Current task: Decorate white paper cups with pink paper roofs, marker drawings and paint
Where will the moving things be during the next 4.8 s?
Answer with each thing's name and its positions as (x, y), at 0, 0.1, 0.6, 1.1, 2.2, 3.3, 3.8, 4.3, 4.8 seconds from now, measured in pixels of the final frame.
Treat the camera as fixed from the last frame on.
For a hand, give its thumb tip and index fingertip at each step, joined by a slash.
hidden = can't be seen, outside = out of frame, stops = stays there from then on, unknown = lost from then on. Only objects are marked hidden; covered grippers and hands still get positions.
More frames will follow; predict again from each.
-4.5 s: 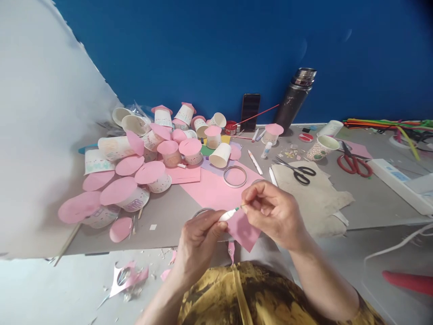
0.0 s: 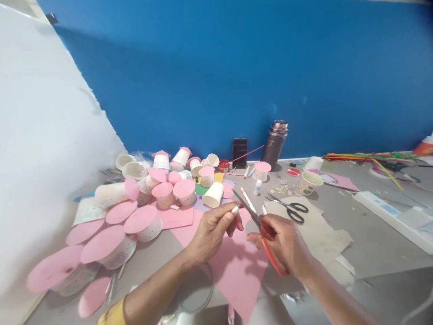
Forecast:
left hand: (235, 210)/(242, 224) (235, 211)/(246, 215) (236, 213)/(241, 229) (236, 212)/(239, 231) (238, 216)/(242, 215) (238, 217)/(240, 229) (239, 215)/(240, 231) (239, 214)/(241, 225) (241, 215)/(241, 225)
right hand: (251, 232)/(272, 238) (255, 231)/(272, 234) (253, 231)/(265, 227) (249, 228)/(265, 229) (252, 230)/(261, 221) (250, 237)/(267, 238) (254, 234)/(265, 229) (248, 228)/(262, 228) (244, 228)/(260, 228)

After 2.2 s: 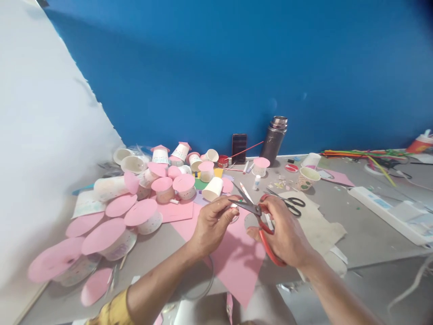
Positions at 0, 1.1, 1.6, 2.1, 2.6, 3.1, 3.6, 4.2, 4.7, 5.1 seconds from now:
white marker with teal end: (233, 209) (234, 209) (234, 207) (234, 208) (233, 207) (232, 207) (232, 207) (231, 209) (230, 217) (232, 221)
red-handled scissors: (260, 219) (262, 224) (261, 222) (258, 221) (257, 220) (256, 221) (255, 220) (254, 220) (293, 206) (345, 219)
left hand: (238, 209)/(242, 208) (238, 209)/(240, 221) (238, 207)/(239, 222) (239, 207)/(240, 217) (241, 208)/(240, 217) (241, 209)/(243, 205) (240, 206)/(242, 203) (241, 212)/(239, 201) (236, 206)/(236, 199) (236, 201)/(233, 196)
right hand: (251, 223)/(260, 213) (249, 229)/(265, 230) (253, 226)/(263, 222) (247, 221)/(260, 220) (243, 220)/(258, 220) (240, 219)/(259, 226) (242, 219)/(257, 220) (240, 217)/(255, 222) (279, 204)/(289, 215) (342, 215)/(354, 229)

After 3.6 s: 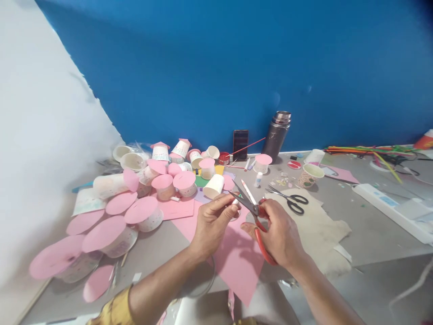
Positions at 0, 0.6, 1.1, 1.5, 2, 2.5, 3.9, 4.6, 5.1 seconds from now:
white marker with teal end: (234, 205) (233, 207) (232, 214) (234, 219) (267, 224) (327, 159) (346, 166) (317, 195) (262, 245)
red-handled scissors: (257, 218) (256, 218) (297, 203) (350, 217) (356, 221) stops
white paper cup without roof: (214, 186) (214, 186) (214, 186) (214, 186) (214, 186) (214, 186) (213, 179) (213, 181) (215, 203)
left hand: (242, 204)/(244, 201) (243, 210)/(241, 199) (238, 204)/(238, 196) (238, 198)/(235, 193) (254, 194)/(256, 199) (216, 204)/(213, 206) (210, 187)/(208, 187) (201, 192)/(203, 187) (197, 217)/(199, 211)
right hand: (244, 217)/(259, 218) (242, 215)/(257, 220) (282, 202)/(292, 212) (346, 213)/(359, 227) (267, 243)/(254, 229) (329, 149)/(329, 160) (359, 154)/(344, 163) (337, 190)/(321, 191) (260, 249)/(256, 242)

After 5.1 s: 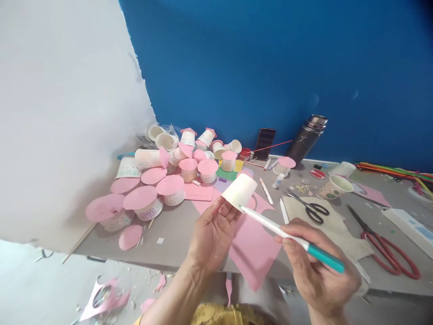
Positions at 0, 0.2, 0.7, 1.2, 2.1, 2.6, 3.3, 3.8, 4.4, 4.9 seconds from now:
white marker with teal end: (288, 237) (284, 234) (279, 235) (281, 242) (282, 253) (286, 245) (282, 239) (292, 247) (315, 218) (281, 197)
white paper cup without roof: (239, 191) (239, 191) (237, 197) (239, 200) (239, 204) (242, 204) (240, 203) (241, 204) (241, 205) (263, 222)
left hand: (220, 201)/(224, 195) (219, 202)/(227, 197) (217, 206)/(228, 207) (215, 207)/(227, 193) (211, 209)/(233, 197) (217, 223)/(239, 203) (252, 253)/(245, 216) (265, 270)/(249, 213) (270, 286)/(252, 213) (270, 296)/(270, 226)
right hand: (283, 239)/(282, 232) (279, 235)/(279, 229) (277, 235)/(276, 230) (279, 240)/(275, 236) (281, 257)/(274, 254) (281, 255)/(273, 251) (281, 245)/(275, 244) (290, 246)/(284, 247) (313, 219)/(300, 211) (274, 205)/(270, 195)

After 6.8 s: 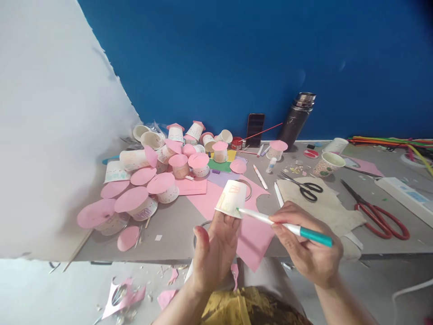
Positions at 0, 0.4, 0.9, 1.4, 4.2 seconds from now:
white marker with teal end: (283, 226) (287, 219) (289, 226) (326, 203) (369, 147)
white paper cup without roof: (232, 199) (237, 201) (236, 203) (236, 202) (238, 209)
left hand: (191, 220)/(232, 189) (191, 214)/(238, 191) (188, 214)/(233, 193) (189, 208)/(231, 192) (208, 205)/(235, 195)
right hand: (273, 231)/(269, 228) (277, 218)/(276, 218) (278, 219)/(279, 227) (320, 198)/(319, 199) (360, 139)/(364, 152)

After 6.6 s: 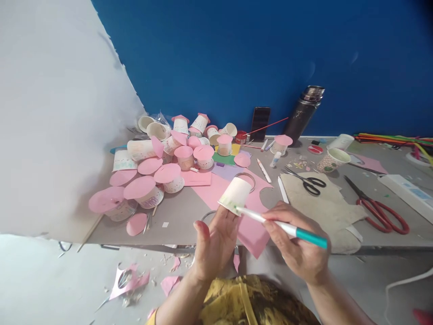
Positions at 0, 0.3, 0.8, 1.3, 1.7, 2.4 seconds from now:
white marker with teal end: (279, 226) (282, 229) (291, 226) (311, 225) (317, 204) (302, 187)
white paper cup without roof: (235, 195) (237, 195) (241, 194) (242, 194) (245, 200) (253, 203)
left hand: (193, 215)/(237, 189) (191, 210)/(235, 187) (190, 202)/(237, 184) (202, 194)/(234, 188) (206, 197)/(239, 192) (203, 203)/(249, 192)
right hand: (267, 224)/(261, 221) (271, 225)/(267, 221) (279, 225)/(276, 223) (297, 221)/(292, 219) (308, 205)/(298, 194) (291, 194)/(291, 180)

